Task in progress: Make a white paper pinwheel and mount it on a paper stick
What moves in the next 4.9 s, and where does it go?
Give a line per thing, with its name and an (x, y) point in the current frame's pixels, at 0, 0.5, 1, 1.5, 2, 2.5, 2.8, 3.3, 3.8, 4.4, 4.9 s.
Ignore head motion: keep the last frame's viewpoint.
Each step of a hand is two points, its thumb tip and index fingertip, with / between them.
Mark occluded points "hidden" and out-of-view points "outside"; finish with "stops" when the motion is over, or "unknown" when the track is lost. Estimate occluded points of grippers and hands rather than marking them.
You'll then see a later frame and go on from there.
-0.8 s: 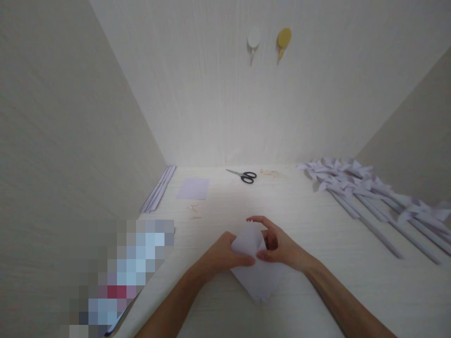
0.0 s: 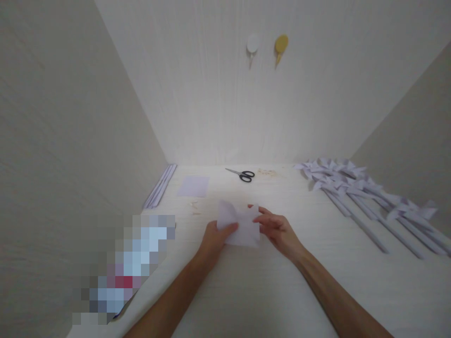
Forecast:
white paper pinwheel head: (240, 225) (241, 229) (243, 227) (243, 227) (244, 227) (243, 227) (243, 227) (244, 227) (243, 227) (247, 235) (254, 261)
left hand: (239, 224)/(239, 223) (240, 226)/(239, 229) (243, 228)/(243, 231) (243, 228)/(241, 232) (243, 229)/(241, 233) (243, 229)/(241, 233) (243, 230)/(242, 233) (245, 229)/(242, 234) (244, 228)/(241, 236) (246, 234)/(247, 235) (251, 263)/(252, 268)
right hand: (258, 228)/(254, 222) (251, 232)/(249, 234) (248, 229)/(246, 233) (248, 228)/(250, 230) (248, 227)/(250, 230) (248, 228)/(250, 231) (248, 227)/(250, 231) (248, 226)/(250, 229) (247, 226)/(254, 225) (251, 231)/(258, 209) (256, 257)/(247, 222)

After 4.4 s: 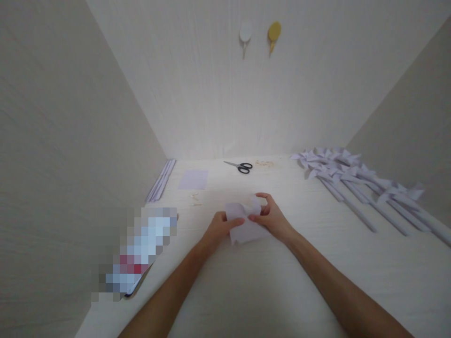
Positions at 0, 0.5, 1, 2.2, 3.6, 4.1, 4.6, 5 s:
white paper pinwheel head: (246, 221) (252, 243) (251, 241) (234, 213) (236, 216) (239, 217) stops
left hand: (245, 220)/(245, 221) (250, 244)/(250, 249) (247, 241)/(246, 245) (232, 212)/(234, 211) (236, 214)/(238, 215) (239, 216)/(241, 218) (241, 218)/(241, 224) (241, 218)/(240, 225)
right hand: (249, 217)/(256, 197) (254, 240)/(246, 209) (251, 237)/(246, 204) (249, 224)/(246, 215) (249, 218)/(250, 215) (247, 213)/(248, 215) stops

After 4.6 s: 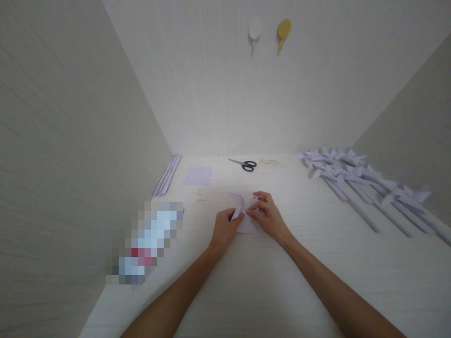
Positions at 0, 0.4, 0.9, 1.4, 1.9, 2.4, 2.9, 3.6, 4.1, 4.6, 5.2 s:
white paper pinwheel head: (245, 213) (245, 213) (245, 214) (247, 211) (254, 228) (255, 235) (254, 234) (244, 213) stops
left hand: (245, 214)/(245, 219) (245, 214)/(244, 220) (245, 215)/(245, 219) (246, 212)/(249, 214) (246, 216)/(250, 220) (249, 234)/(249, 238) (250, 232)/(250, 235) (239, 210)/(242, 209) (243, 213)/(245, 212) (243, 214)/(246, 215) (244, 214)/(247, 215)
right hand: (248, 212)/(250, 213) (248, 212)/(250, 214) (248, 212)/(250, 213) (249, 210)/(261, 196) (255, 225)/(255, 202) (255, 232)/(252, 203) (255, 231)/(253, 199) (257, 222)/(253, 215) (252, 212)/(251, 218) (249, 212)/(251, 217) (247, 212)/(250, 216)

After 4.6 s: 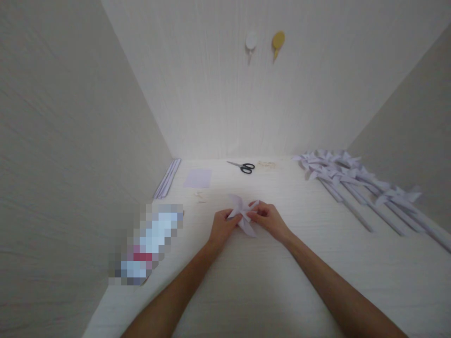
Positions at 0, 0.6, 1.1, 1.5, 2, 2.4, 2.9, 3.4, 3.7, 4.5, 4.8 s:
white paper pinwheel head: (243, 214) (244, 214) (244, 215) (244, 215) (244, 215) (247, 215) (248, 214) (248, 214) (249, 213) (253, 228) (250, 219)
left hand: (242, 215)/(245, 217) (243, 215)/(246, 216) (243, 216)/(245, 218) (244, 217)/(246, 218) (243, 216)/(245, 217) (245, 217)/(248, 218) (245, 216)/(248, 218) (246, 216)/(250, 218) (246, 216)/(249, 217) (247, 226)/(255, 224) (242, 216)/(253, 213)
right hand: (248, 213)/(250, 218) (246, 214)/(249, 218) (246, 213)/(249, 218) (246, 214)/(250, 219) (246, 214)/(253, 211) (250, 216)/(255, 199) (250, 214)/(257, 199) (250, 214)/(258, 199) (251, 214)/(259, 198) (250, 203)/(255, 206) (224, 195)/(226, 196)

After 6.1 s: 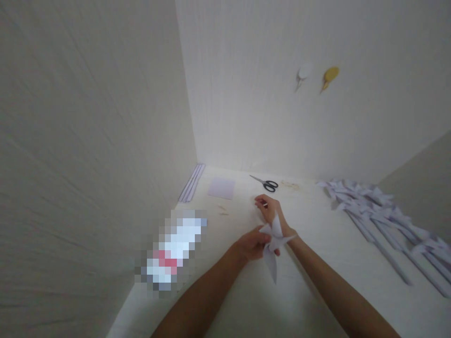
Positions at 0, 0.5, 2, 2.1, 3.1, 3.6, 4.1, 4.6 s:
white paper pinwheel head: (274, 243) (274, 221) (273, 215) (273, 215) stops
short wooden toothpick: (254, 200) (289, 213) (278, 219) (278, 220) hidden hidden hidden hidden
left hand: (271, 241)/(276, 240) (273, 223)/(274, 220) (275, 217)/(273, 222) (274, 218)/(274, 223) (271, 217)/(271, 224) (269, 215)/(268, 224) (271, 215)/(269, 224) (271, 217)/(272, 222)
right hand: (257, 202)/(254, 202) (296, 215)/(292, 214) (282, 222)/(277, 223) (281, 221)/(277, 223) (280, 219)/(273, 221) stops

